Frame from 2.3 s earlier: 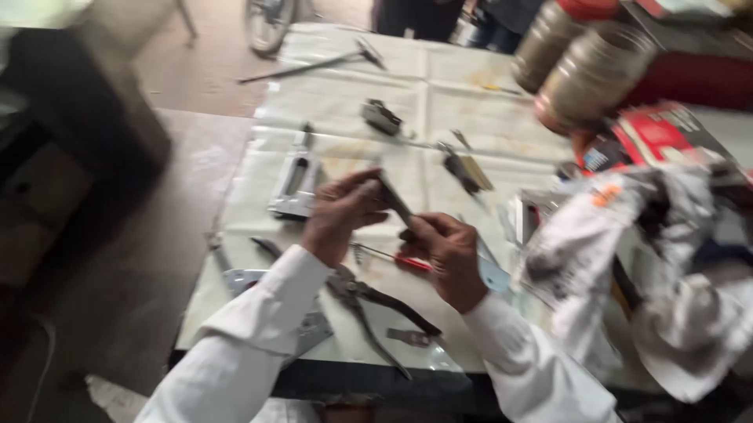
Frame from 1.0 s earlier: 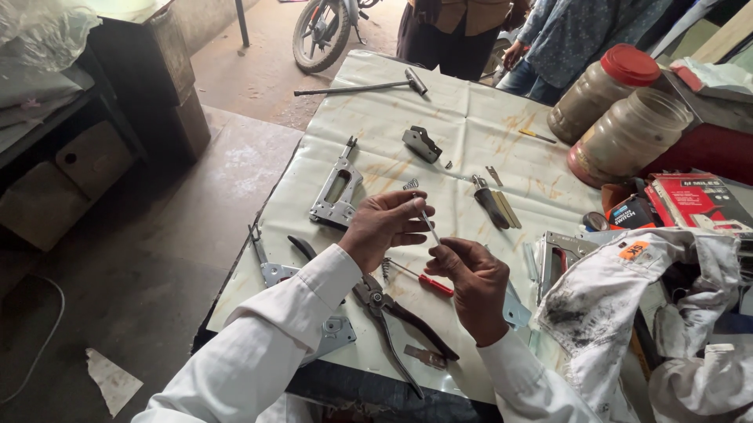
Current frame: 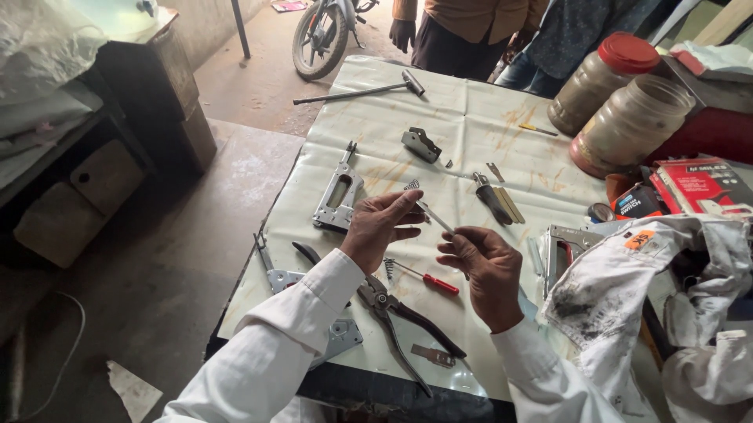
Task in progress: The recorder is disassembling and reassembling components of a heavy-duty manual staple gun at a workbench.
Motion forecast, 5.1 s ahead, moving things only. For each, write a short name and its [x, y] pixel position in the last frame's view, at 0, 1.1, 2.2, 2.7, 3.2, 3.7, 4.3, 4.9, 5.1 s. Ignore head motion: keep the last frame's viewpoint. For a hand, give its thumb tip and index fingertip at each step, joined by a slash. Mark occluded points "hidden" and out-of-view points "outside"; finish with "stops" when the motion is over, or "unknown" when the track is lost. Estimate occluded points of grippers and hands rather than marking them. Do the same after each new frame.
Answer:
stack of flat metal leaf springs: [439, 220] [451, 212] [448, 211] [446, 214] [436, 214] [427, 215] [424, 218] [425, 222] [431, 219]
left hand: [410, 195]/[422, 196] [420, 204]/[429, 208] [420, 210]/[425, 193] [415, 206]/[421, 198] [405, 211]/[411, 199] [400, 210]/[409, 201] [408, 203]/[419, 202] [398, 199]/[408, 197] [405, 199]/[415, 196]
right hand: [459, 239]/[454, 231] [485, 222]/[484, 217] [480, 230]/[485, 221] [474, 230]/[479, 220] [469, 227]/[468, 215] [459, 230]/[455, 225] [443, 236]/[436, 232] [447, 236]/[441, 235] [456, 232]/[449, 229]

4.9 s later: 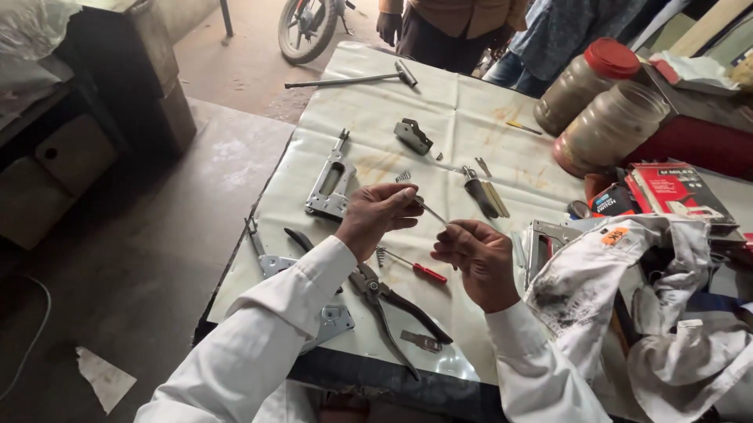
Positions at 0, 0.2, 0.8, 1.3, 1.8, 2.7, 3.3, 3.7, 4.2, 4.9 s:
stack of flat metal leaf springs: [434, 214] [440, 211] [442, 212] [440, 217] [436, 214] [444, 212] [437, 213] [440, 212] [433, 233] [439, 218]
left hand: [408, 190]/[417, 189] [415, 190]/[424, 187] [417, 192]/[424, 188] [423, 199]/[428, 190] [422, 196]/[425, 193] [413, 194]/[414, 190] [415, 197]/[421, 191] [421, 197]/[428, 207] [426, 201]/[424, 187] [435, 203]/[444, 203]
right hand: [456, 228]/[449, 228] [465, 225]/[457, 222] [468, 225]/[459, 221] [459, 229]/[451, 229] [453, 229]/[446, 231] [466, 225]/[460, 225] [459, 228]/[450, 227] [460, 230]/[454, 228] [438, 258]/[445, 230] [441, 255]/[444, 238]

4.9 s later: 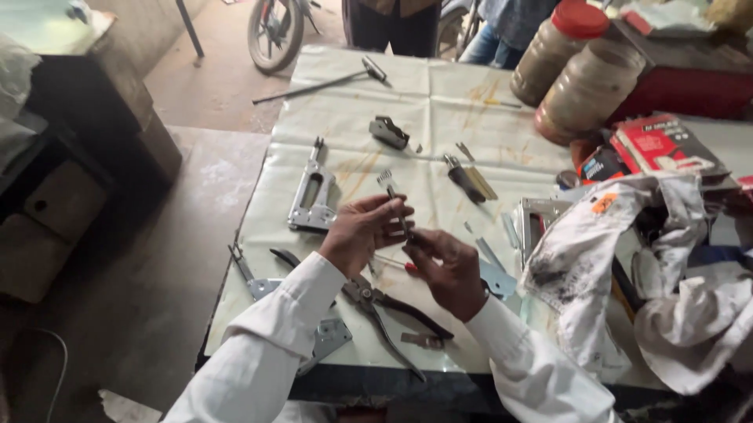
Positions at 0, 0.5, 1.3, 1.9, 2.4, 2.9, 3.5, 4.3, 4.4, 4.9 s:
stack of flat metal leaf springs: [400, 216] [414, 236] [418, 229] [411, 233] [410, 233] [410, 228] [413, 217] [411, 217] [411, 217] [405, 214]
left hand: [392, 203]/[404, 200] [413, 222]/[424, 224] [409, 215]/[421, 220] [410, 213]/[417, 221] [410, 215]/[416, 222] [408, 214]/[414, 218] [411, 210]/[414, 207] [413, 210]/[413, 192] [414, 214]/[414, 191] [406, 208]/[404, 184]
right hand: [408, 253]/[408, 236] [403, 279]/[429, 200] [413, 263]/[429, 185] [403, 268]/[425, 188] [401, 272]/[427, 188] [405, 263]/[426, 192] [417, 238]/[416, 228] [415, 242]/[413, 231] stops

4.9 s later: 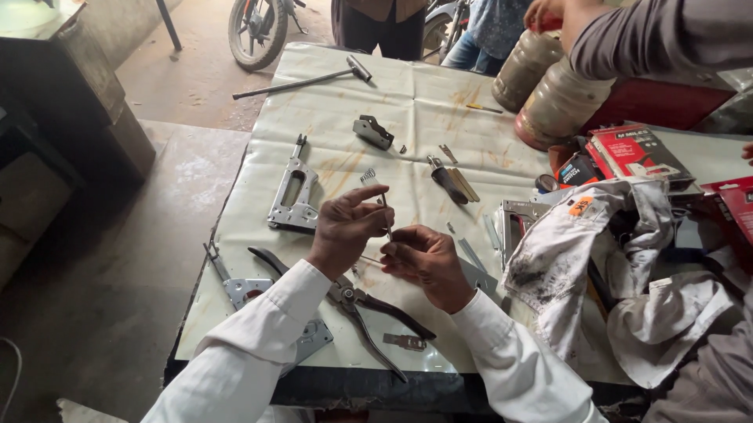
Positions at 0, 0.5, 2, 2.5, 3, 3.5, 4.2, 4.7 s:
stack of flat metal leaf springs: [387, 219] [382, 213] [379, 213] [379, 214] [378, 213] [379, 214] [382, 216] [372, 234]
left hand: [388, 212]/[386, 188] [382, 205]/[379, 182] [375, 199]/[374, 182] [374, 199]/[372, 182] [374, 198]/[372, 181] [374, 196]/[371, 180] [374, 195]/[372, 181] [311, 191]/[312, 186]
right hand: [393, 245]/[390, 238] [394, 242]/[392, 232] [390, 244]/[392, 235] [391, 245]/[392, 235] [391, 244]/[390, 235] [388, 246]/[390, 238] [390, 241]/[391, 236] [385, 253]/[388, 257]

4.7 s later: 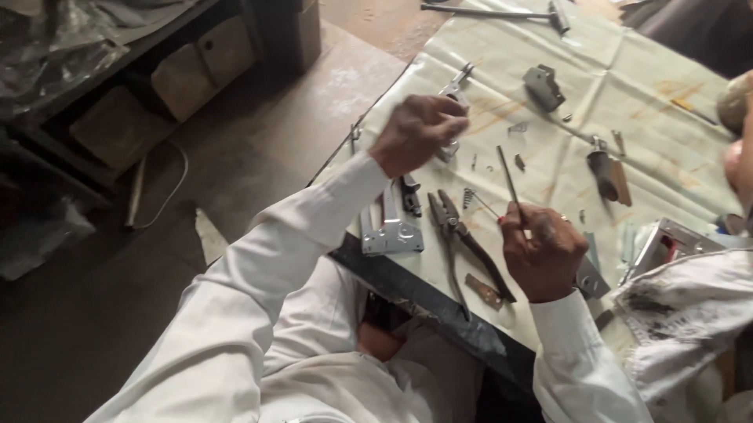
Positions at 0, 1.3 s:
stack of flat metal leaf springs: [509, 182] [499, 205]
silver staple gun body with red insert: [386, 215] [343, 218]
left hand: [465, 119]/[465, 117] [341, 257]/[329, 217]
right hand: [513, 206]/[516, 210] [506, 230]/[512, 234]

